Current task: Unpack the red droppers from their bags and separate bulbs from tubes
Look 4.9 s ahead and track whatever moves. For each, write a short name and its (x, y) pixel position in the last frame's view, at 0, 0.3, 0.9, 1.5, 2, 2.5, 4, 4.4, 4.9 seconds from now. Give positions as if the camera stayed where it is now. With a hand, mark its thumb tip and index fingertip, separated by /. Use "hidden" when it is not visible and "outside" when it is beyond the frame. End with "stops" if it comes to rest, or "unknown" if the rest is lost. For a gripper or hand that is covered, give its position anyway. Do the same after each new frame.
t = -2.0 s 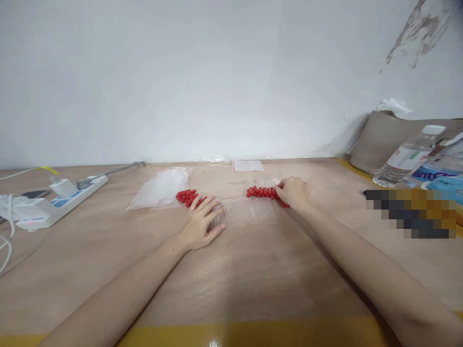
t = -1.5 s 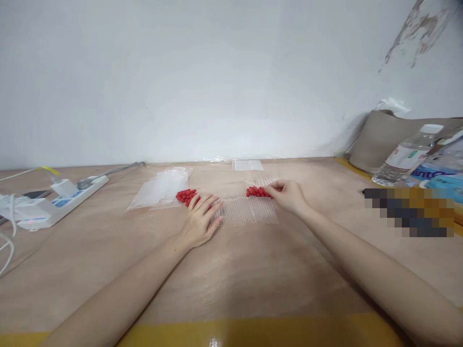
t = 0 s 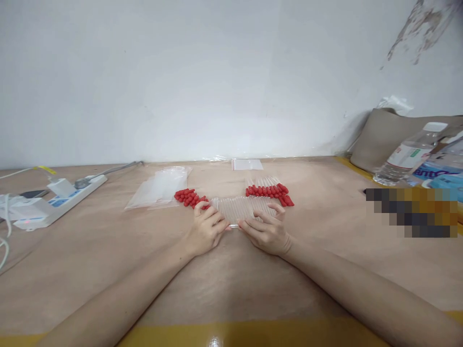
red dropper bulb: (239, 227) (255, 221) (292, 185) (285, 200) (285, 201) (285, 201) hidden hidden hidden
clear dropper tube: (232, 227) (219, 218) (217, 206) hidden hidden hidden hidden hidden hidden
red dropper bulb: hidden hidden hidden hidden hidden (283, 181) (240, 224) (253, 220) (297, 183)
clear dropper tube: hidden hidden hidden hidden hidden (274, 180) (233, 225) (226, 221) (220, 201)
left hand: (230, 225)/(228, 227) (217, 220)/(218, 221) (213, 207)/(217, 207) (229, 224)/(227, 212) (226, 228)/(231, 212) (224, 226)/(230, 209) (230, 224)/(226, 227) (222, 221)/(223, 223) (216, 205)/(223, 200)
right hand: (246, 225)/(237, 228) (258, 218)/(252, 219) (292, 188)/(296, 186) (279, 200)/(283, 201) (285, 185)/(286, 187) (282, 185)/(282, 187) (246, 221)/(238, 223) (255, 216)/(250, 218) (297, 185)/(298, 180)

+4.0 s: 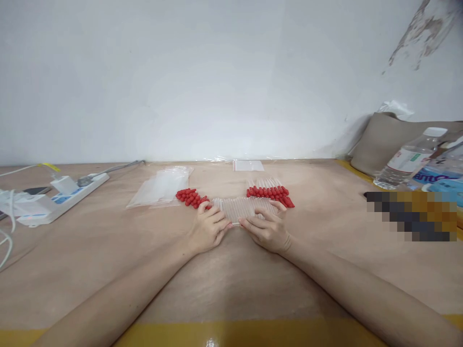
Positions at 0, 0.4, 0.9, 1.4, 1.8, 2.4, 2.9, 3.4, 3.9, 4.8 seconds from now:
red dropper bulb: (242, 224) (254, 220) (299, 185) (293, 194) (291, 201) (292, 201) (292, 201) (292, 201) (292, 201) hidden
clear dropper tube: (234, 225) (227, 220) (221, 201) (223, 207) hidden hidden hidden hidden hidden hidden
red dropper bulb: hidden hidden hidden hidden hidden hidden (294, 185) (245, 208) (243, 219) (263, 212)
clear dropper tube: hidden hidden hidden hidden hidden hidden (284, 184) (234, 205) (233, 219) (219, 213)
left hand: (231, 224)/(227, 227) (223, 221)/(224, 223) (217, 205)/(224, 200) (227, 216)/(231, 213) (231, 222)/(233, 213) (228, 225)/(231, 210) (226, 222)/(230, 210) (225, 214)/(232, 201) (230, 219)/(234, 217) (215, 216)/(219, 215)
right hand: (247, 221)/(239, 223) (256, 217)/(251, 218) (298, 187)/(299, 181) (290, 193)/(295, 194) (290, 193)/(292, 199) (291, 189)/(291, 191) (285, 186)/(288, 189) (253, 209)/(251, 211) (238, 227)/(236, 215) (262, 211)/(257, 210)

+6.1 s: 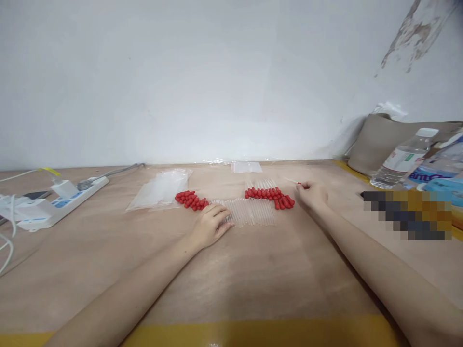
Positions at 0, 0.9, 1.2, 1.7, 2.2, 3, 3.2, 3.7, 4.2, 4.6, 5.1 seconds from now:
red dropper bulb: (302, 184) (297, 174) (258, 210) (248, 224) (245, 226) (260, 214) (286, 193) (290, 191) hidden hidden hidden
clear dropper tube: (291, 180) (287, 167) (246, 206) (236, 221) (237, 226) (220, 208) (220, 199) (225, 209) hidden hidden hidden
left hand: (232, 223)/(232, 213) (225, 226)/(230, 215) (225, 222)/(223, 205) (234, 222)/(238, 221) (233, 224)/(234, 226) (211, 214)/(217, 212) (212, 210)/(221, 198) (227, 219)/(233, 214) (236, 230)/(236, 213) (232, 225)/(234, 212) (231, 224)/(234, 211)
right hand: (298, 185)/(298, 188) (293, 175)/(293, 175) (257, 209)/(255, 209) (242, 225)/(242, 223) (245, 227)/(243, 225) (261, 217)/(258, 211) (280, 194)/(277, 192) (288, 191)/(290, 191) (291, 190)/(291, 193) (276, 185)/(279, 191) (276, 184)/(279, 186)

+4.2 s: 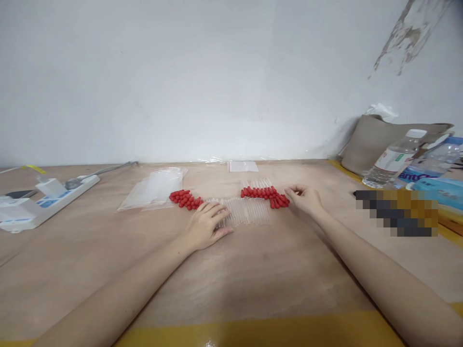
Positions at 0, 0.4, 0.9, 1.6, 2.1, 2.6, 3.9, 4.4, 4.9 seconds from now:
red dropper bulb: hidden (279, 184) (275, 182) (243, 218) (238, 223) (243, 225) (285, 196) (286, 199) hidden
clear dropper tube: hidden (270, 183) (267, 179) (233, 216) (231, 223) (235, 225) (224, 210) hidden hidden
left hand: (231, 230)/(232, 213) (227, 225)/(230, 212) (226, 224)/(229, 210) (231, 219)/(235, 215) (231, 222)/(230, 224) (226, 222)/(224, 226) (231, 222)/(232, 214) (231, 226)/(233, 214) (231, 226)/(232, 214)
right hand: (287, 190)/(286, 193) (271, 185)/(275, 190) (272, 183)/(274, 185) (242, 219)/(239, 217) (241, 224)/(239, 221) (250, 222)/(244, 221) (284, 191)/(287, 195) (290, 184)/(290, 188) (266, 187)/(273, 189)

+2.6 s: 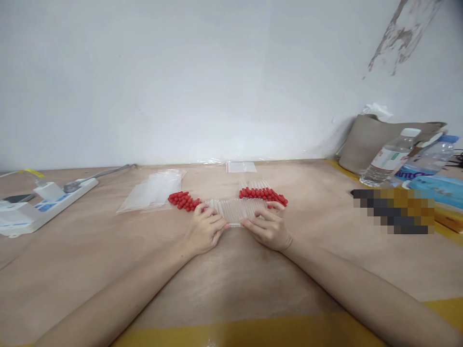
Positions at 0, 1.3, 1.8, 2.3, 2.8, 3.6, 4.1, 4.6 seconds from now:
red dropper bulb: (242, 226) (283, 196) (285, 199) hidden hidden hidden hidden hidden
clear dropper tube: (234, 226) (223, 211) hidden hidden hidden hidden hidden hidden
red dropper bulb: hidden hidden hidden hidden (269, 181) (241, 220) (244, 226) (245, 228)
clear dropper tube: hidden hidden hidden hidden (263, 169) (233, 219) (237, 226) (236, 228)
left hand: (225, 223)/(224, 227) (230, 223)/(231, 214) (230, 226)/(233, 215) (230, 227)/(231, 215) (226, 226)/(228, 215) (235, 219)/(236, 220) (233, 224)/(233, 226) (230, 227)/(230, 230)
right hand: (249, 222)/(243, 222) (283, 191)/(286, 195) (289, 184)/(288, 188) (265, 187)/(272, 189) (266, 175)/(269, 183) (243, 223)/(245, 221) (247, 226)/(243, 224) (255, 225)/(248, 231)

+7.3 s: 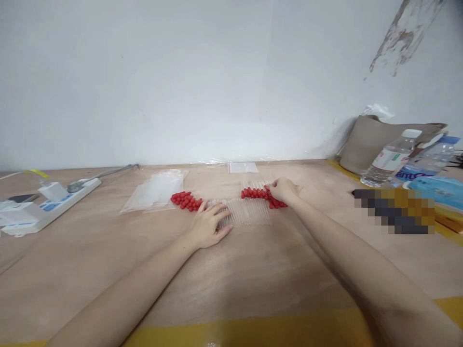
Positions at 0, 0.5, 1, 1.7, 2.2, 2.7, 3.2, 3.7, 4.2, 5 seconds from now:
red dropper bulb: (274, 184) (246, 212) (245, 219) (246, 222) (275, 192) (284, 187) (284, 196) hidden hidden hidden
clear dropper tube: (265, 184) (235, 209) (236, 217) (239, 223) (229, 204) (230, 205) (231, 210) hidden hidden hidden
dropper with red bulb: hidden hidden hidden hidden hidden hidden hidden hidden (275, 187) (267, 174)
left hand: (231, 226)/(232, 214) (228, 215)/(238, 204) (235, 218)/(239, 217) (235, 221)/(235, 223) (219, 213)/(228, 203) (226, 211)/(230, 213) (238, 221)/(238, 216) (237, 227)/(241, 211) (235, 227)/(237, 212) (231, 228)/(232, 209)
right hand: (269, 185)/(271, 195) (254, 214)/(251, 215) (243, 222)/(241, 216) (250, 219)/(245, 221) (274, 200)/(268, 194) (285, 190)/(287, 190) (278, 195)/(281, 195) (284, 187)/(283, 190) (267, 184)/(273, 186) (268, 178)/(269, 173)

